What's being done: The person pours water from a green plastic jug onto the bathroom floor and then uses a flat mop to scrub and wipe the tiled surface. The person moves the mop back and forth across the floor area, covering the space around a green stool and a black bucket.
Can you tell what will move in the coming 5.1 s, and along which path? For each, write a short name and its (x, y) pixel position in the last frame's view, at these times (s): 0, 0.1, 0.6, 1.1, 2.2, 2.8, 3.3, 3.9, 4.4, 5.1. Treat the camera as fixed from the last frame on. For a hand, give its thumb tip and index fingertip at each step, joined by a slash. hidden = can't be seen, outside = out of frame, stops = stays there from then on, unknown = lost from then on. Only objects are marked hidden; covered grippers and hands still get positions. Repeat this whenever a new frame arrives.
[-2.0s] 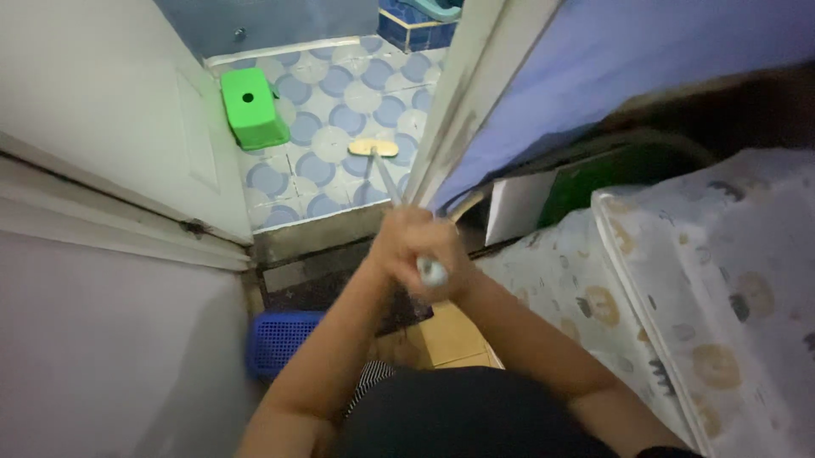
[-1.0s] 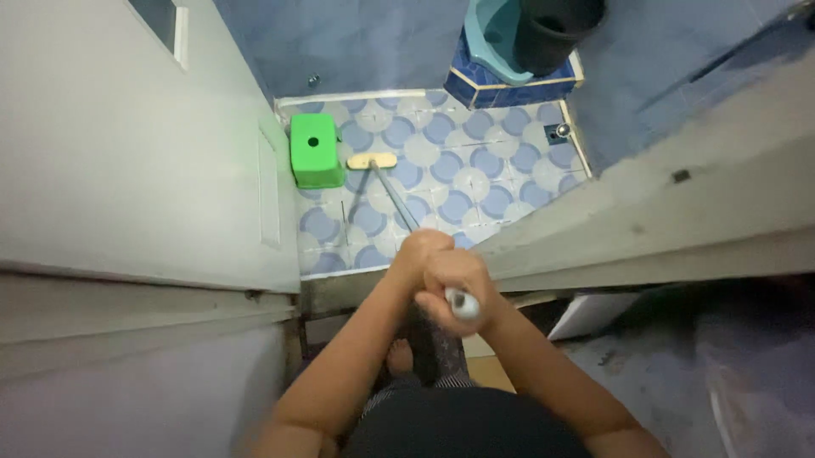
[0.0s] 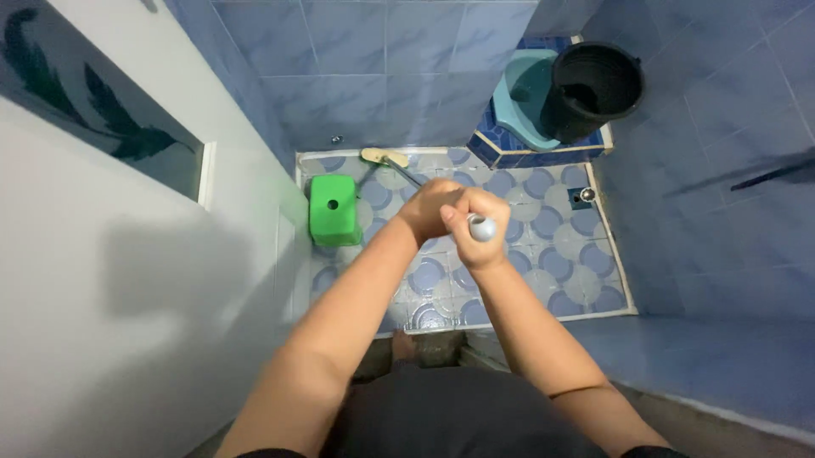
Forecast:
long-handled floor scrub brush with cream head: (385, 159) (383, 151) (370, 127) (330, 139) (283, 252) (262, 265) (265, 270) (262, 249) (274, 217) (289, 164)
green plastic stool: (335, 210) (335, 210) (335, 210) (335, 210) (327, 234) (330, 265) stops
left hand: (464, 214)/(461, 215) (467, 197)/(464, 199) (471, 199)/(466, 213) (412, 225)/(399, 227) (367, 327)/(348, 315) (380, 331)/(365, 334) (400, 329)/(390, 337) (395, 307)/(397, 314) (383, 292)/(384, 302) (370, 254)/(362, 264)
right hand: (445, 202)/(461, 231) (446, 184)/(461, 213) (446, 184)/(456, 216) (366, 214)/(390, 241) (286, 359)/(323, 370) (289, 407)/(334, 418) (315, 417)/(365, 422) (341, 371)/(380, 379) (335, 338)/(367, 349) (308, 283)/(341, 297)

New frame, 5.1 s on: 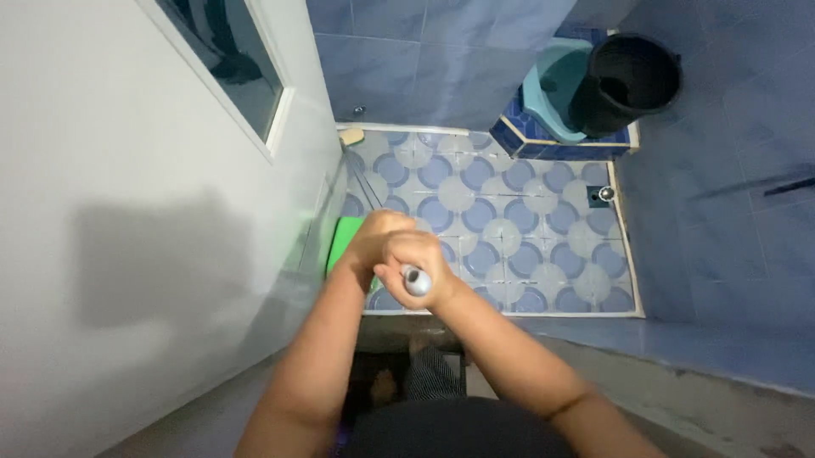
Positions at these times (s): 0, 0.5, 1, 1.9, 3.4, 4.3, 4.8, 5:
long-handled floor scrub brush with cream head: (350, 137) (351, 116) (346, 101) (404, 164) outside (386, 451) (379, 391) (376, 354)
green plastic stool: (345, 242) (345, 242) (345, 242) (345, 242) (345, 242) outside outside (337, 434)
left hand: (413, 236)/(402, 244) (418, 223)/(401, 219) (417, 209)/(402, 209) (479, 262)/(462, 264) outside outside/(453, 444) (434, 416)/(427, 406) (423, 375)/(420, 369)
right hand: (374, 260)/(401, 278) (362, 217)/(391, 236) (368, 196)/(392, 221) (422, 260)/(448, 292) outside outside outside outside

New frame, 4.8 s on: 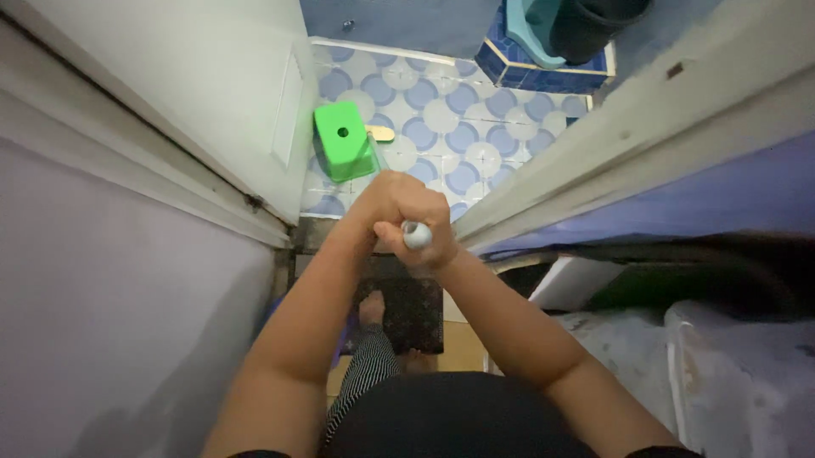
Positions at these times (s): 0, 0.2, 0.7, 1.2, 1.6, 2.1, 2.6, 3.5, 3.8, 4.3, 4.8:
long-handled floor scrub brush with cream head: (377, 134) (375, 120) (374, 120) (383, 129) (401, 142) (388, 163) (355, 172) (386, 229) (381, 274) (355, 276) (338, 287)
green plastic stool: (345, 140) (341, 123) (343, 126) (341, 141) (341, 141) (341, 141) (320, 172) (330, 136) stops
left hand: (425, 214)/(420, 207) (416, 189)/(413, 187) (426, 213)/(416, 207) (441, 223)/(436, 213) (457, 243)/(447, 233) (438, 267)/(431, 262) (416, 266)/(410, 263) (463, 310)/(467, 293) (464, 341)/(461, 332) (436, 344)/(429, 332) (452, 331)/(439, 330)
right hand: (385, 214)/(403, 232) (368, 189)/(394, 196) (391, 223)/(410, 238) (409, 234)/(429, 251) (414, 257)/(437, 270) (388, 303)/(413, 314) (368, 314)/(395, 321) (428, 376)/(453, 388) (428, 446)/(456, 450) (398, 446)/(424, 447) (421, 416)/(447, 430)

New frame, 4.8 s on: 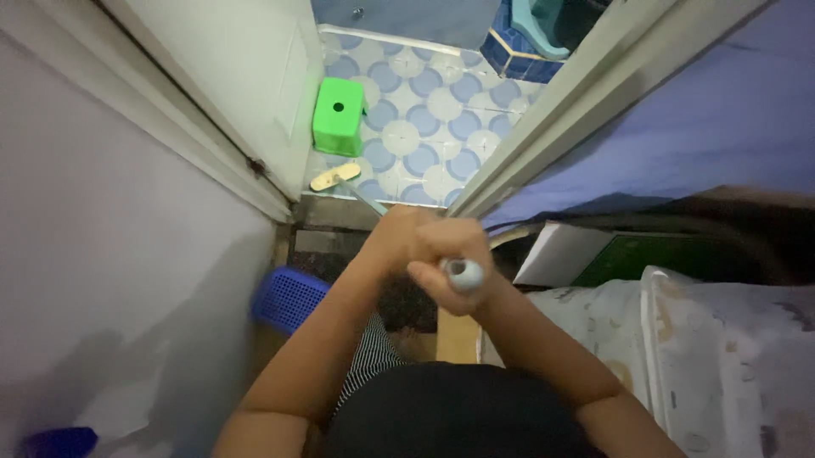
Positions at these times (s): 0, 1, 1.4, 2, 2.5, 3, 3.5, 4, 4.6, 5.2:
long-handled floor scrub brush with cream head: (336, 177) (380, 140) (406, 73) (418, 7) outside outside outside outside outside outside
left hand: (443, 242)/(431, 242) (488, 195)/(476, 209) (466, 165)/(466, 153) (463, 72)/(457, 66) (464, 55)/(462, 53) (462, 29)/(456, 30) outside outside outside/(501, 6) (509, 37)/(501, 44)
right hand: (406, 259)/(430, 278) (453, 178)/(480, 207) (430, 109)/(445, 139) (429, 12)/(441, 28) outside outside outside outside outside outside

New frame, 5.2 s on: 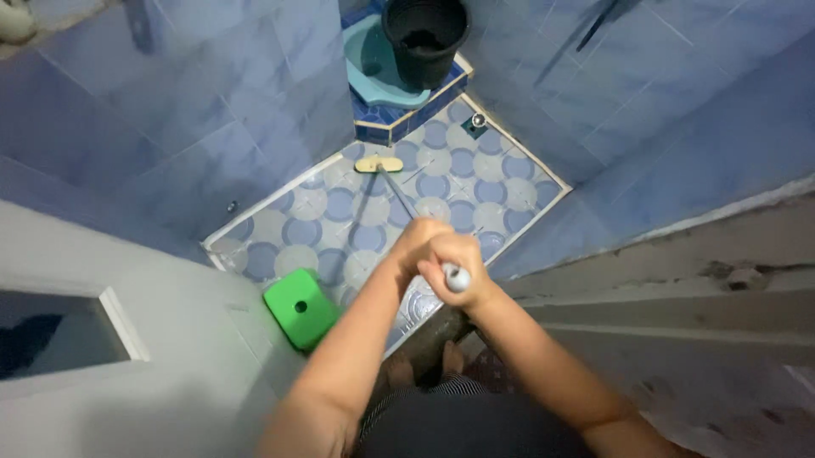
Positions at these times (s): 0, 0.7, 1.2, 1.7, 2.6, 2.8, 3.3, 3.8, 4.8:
long-handled floor scrub brush with cream head: (379, 165) (432, 152) (479, 113) (500, 112) (530, 73) (526, 71) (509, 41) (530, 38) (592, 74)
left hand: (452, 243)/(446, 249) (482, 230)/(478, 236) (515, 210)/(508, 208) (528, 174)/(524, 175) (526, 175)/(518, 182) (529, 161)/(522, 171) (535, 138)/(529, 148) (550, 141)/(540, 150) (537, 132)/(536, 140)
right hand: (415, 257)/(434, 273) (449, 234)/(468, 253) (485, 164)/(497, 186) (527, 129)/(536, 154) (520, 144)/(529, 166) (524, 131)/(536, 153) (536, 104)/(539, 127) (551, 96)/(556, 120) (564, 103)/(563, 122)

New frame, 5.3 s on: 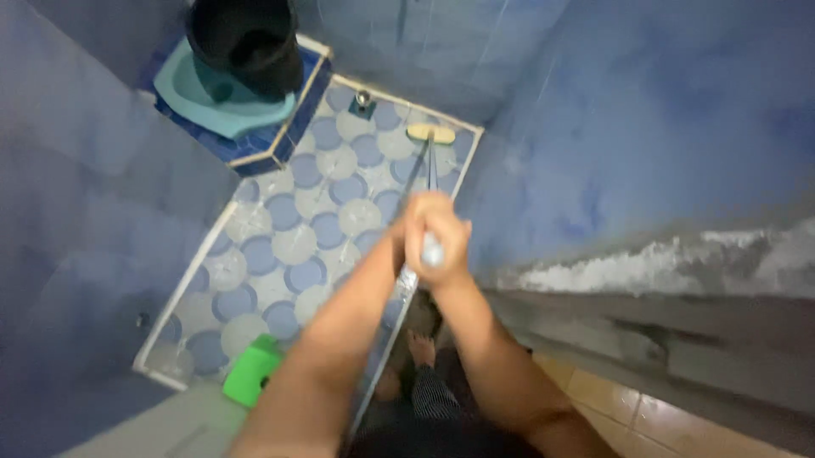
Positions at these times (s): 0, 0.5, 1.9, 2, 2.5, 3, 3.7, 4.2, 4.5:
long-handled floor scrub brush with cream head: (430, 134) (455, 119) (339, 321) (321, 316) (256, 352) (198, 369) outside outside outside
left hand: (433, 232)/(430, 240) (471, 222)/(445, 214) (435, 360)/(431, 375) (414, 341)/(416, 356) (374, 366)/(372, 371) (327, 381)/(339, 375) (349, 456)/outside (360, 404)/(351, 393) (335, 381)/(332, 373)
right hand: (413, 221)/(422, 244) (425, 207)/(430, 227) (385, 439)/outside (366, 432)/(390, 447) (311, 456)/(347, 457) outside outside outside outside

